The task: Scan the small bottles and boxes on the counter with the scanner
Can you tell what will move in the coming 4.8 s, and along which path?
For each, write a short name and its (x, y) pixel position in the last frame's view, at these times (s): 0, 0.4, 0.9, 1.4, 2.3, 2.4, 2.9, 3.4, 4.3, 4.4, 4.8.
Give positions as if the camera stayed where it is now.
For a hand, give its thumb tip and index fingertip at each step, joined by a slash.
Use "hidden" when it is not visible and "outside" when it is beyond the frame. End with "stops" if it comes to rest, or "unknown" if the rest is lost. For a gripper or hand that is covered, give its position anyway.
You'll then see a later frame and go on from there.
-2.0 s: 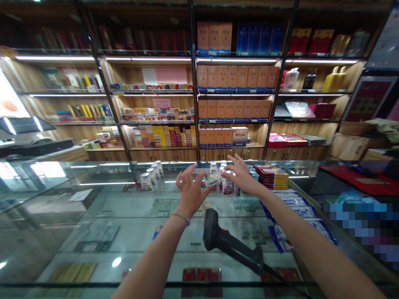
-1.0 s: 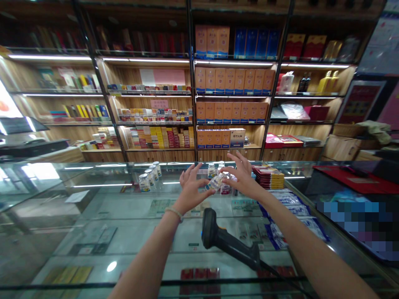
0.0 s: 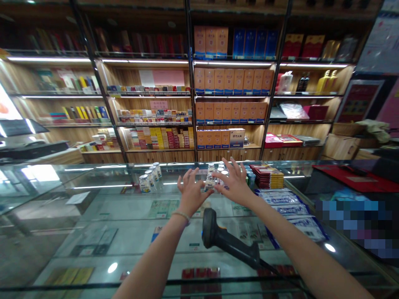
small white bottle with yellow-green label: (209, 182) (210, 186) (211, 187) (211, 186) (210, 172) stops
left hand: (212, 189)/(205, 188) (213, 195)/(207, 191) (206, 194)/(203, 176) (205, 193)/(207, 180) (204, 183)/(206, 171) (204, 182)/(206, 171) (205, 180)/(207, 169) (205, 178)/(207, 168) (204, 180)/(206, 167) (204, 180)/(206, 166) (201, 181)/(200, 164)
right hand: (216, 185)/(213, 175) (219, 185)/(213, 179) (216, 193)/(214, 178) (217, 191)/(214, 180) (213, 170)/(213, 170) (214, 167)/(213, 169) (215, 164)/(214, 167) (215, 165)/(214, 166) (216, 165)/(213, 163) (216, 165)/(213, 162) (214, 165)/(212, 158)

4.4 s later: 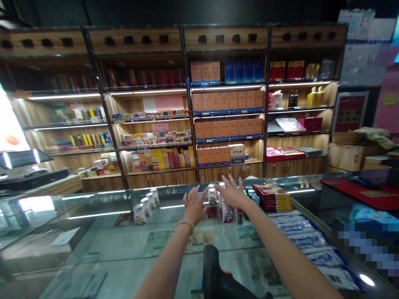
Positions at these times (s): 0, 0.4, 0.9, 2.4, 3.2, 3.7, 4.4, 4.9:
small white bottle with yellow-green label: (140, 214) (140, 214) (140, 214) (140, 214) (140, 214) (140, 220) (139, 213) (149, 186)
left hand: (206, 206)/(207, 189) (203, 207)/(201, 189) (185, 202)/(183, 188) (130, 207)/(121, 202) (130, 224)/(131, 217) (135, 226)/(136, 223) (132, 220)/(134, 218) (142, 191)/(143, 190)
right hand: (218, 189)/(215, 185) (216, 189)/(213, 180) (214, 184)/(210, 175) (157, 207)/(158, 199) (143, 223)/(147, 216) (144, 223)/(145, 219) (143, 219)/(144, 215) (154, 190)/(154, 187)

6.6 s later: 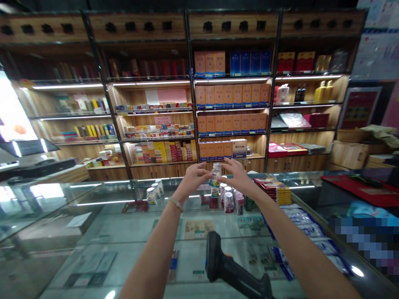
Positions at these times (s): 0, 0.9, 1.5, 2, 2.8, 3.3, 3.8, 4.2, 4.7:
small white bottle with yellow-green label: (216, 172) (220, 175) (212, 180) (212, 177) (213, 177) (210, 194) (209, 197) stops
black handheld barcode scanner: (229, 269) (229, 269) (229, 269) (229, 269) (229, 269) (229, 269) (229, 269) (229, 269) (224, 262)
left hand: (212, 175)/(212, 175) (219, 189)/(216, 175) (208, 188)/(209, 180) (211, 187)/(206, 166) (209, 183)/(206, 173) (207, 200)/(204, 190) (205, 204)/(201, 193) stops
right hand: (216, 179)/(218, 164) (217, 176)/(224, 170) (224, 179)/(217, 172) (225, 177)/(222, 171) (226, 179)/(225, 173) (223, 195)/(221, 188) (221, 200)/(217, 185) (215, 256)/(222, 224) (217, 278)/(225, 253)

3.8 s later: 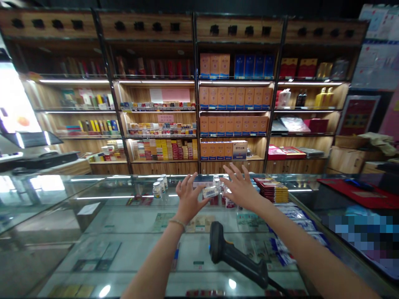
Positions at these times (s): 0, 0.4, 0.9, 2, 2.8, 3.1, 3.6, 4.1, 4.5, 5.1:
black handheld barcode scanner: (231, 254) (231, 254) (225, 250) (244, 236) (245, 214) (236, 212) (226, 227) (225, 235) (230, 240) (230, 240)
right hand: (223, 194)/(220, 181) (218, 241)/(224, 215) (219, 262)/(226, 241) (237, 249)/(236, 232) (247, 226)/(246, 214) (241, 222)/(238, 209) (228, 239)/(231, 225) (221, 247)/(227, 231) (217, 255)/(226, 224) (225, 194)/(226, 181)

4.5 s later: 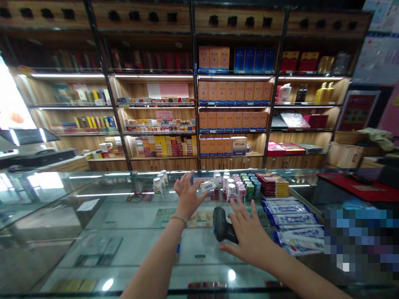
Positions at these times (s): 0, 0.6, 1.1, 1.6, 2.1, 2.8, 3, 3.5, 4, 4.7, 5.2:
small white bottle with yellow-green label: (208, 186) (212, 186) (216, 187) (218, 187) (222, 189) (221, 188) (220, 188) (226, 186) (222, 185) (218, 178) (216, 189)
left hand: (207, 192)/(203, 182) (209, 192)/(206, 182) (212, 194)/(210, 184) (215, 193)/(212, 183) (218, 193)/(217, 189) (221, 194)/(217, 188) (220, 194)/(217, 189) (223, 196)/(220, 185) (222, 193)/(220, 189) (217, 186)/(216, 182) (215, 198)/(215, 195)
right hand: (219, 248)/(227, 218) (227, 188)/(227, 176) (228, 188)/(226, 181) (229, 186)/(228, 181) (228, 180)/(230, 182) (224, 183)/(225, 177) (225, 186)/(222, 175) (225, 180)/(230, 179) (224, 182)/(225, 173) (221, 179)/(220, 170) (219, 190)/(217, 184)

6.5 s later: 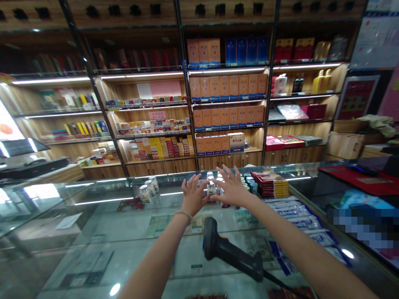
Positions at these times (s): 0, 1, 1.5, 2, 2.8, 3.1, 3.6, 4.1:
left hand: (208, 195)/(208, 184) (209, 191)/(209, 181) (206, 194)/(208, 179) (190, 191)/(191, 172) (124, 203)/(125, 183) (129, 202)/(127, 187) (135, 204)/(133, 195) (138, 208)/(143, 202)
right hand: (211, 198)/(212, 182) (213, 193)/(215, 178) (212, 193)/(212, 177) (207, 194)/(204, 179) (146, 204)/(149, 183) (142, 203)/(148, 184) (147, 205)/(153, 195) (147, 205)/(150, 200)

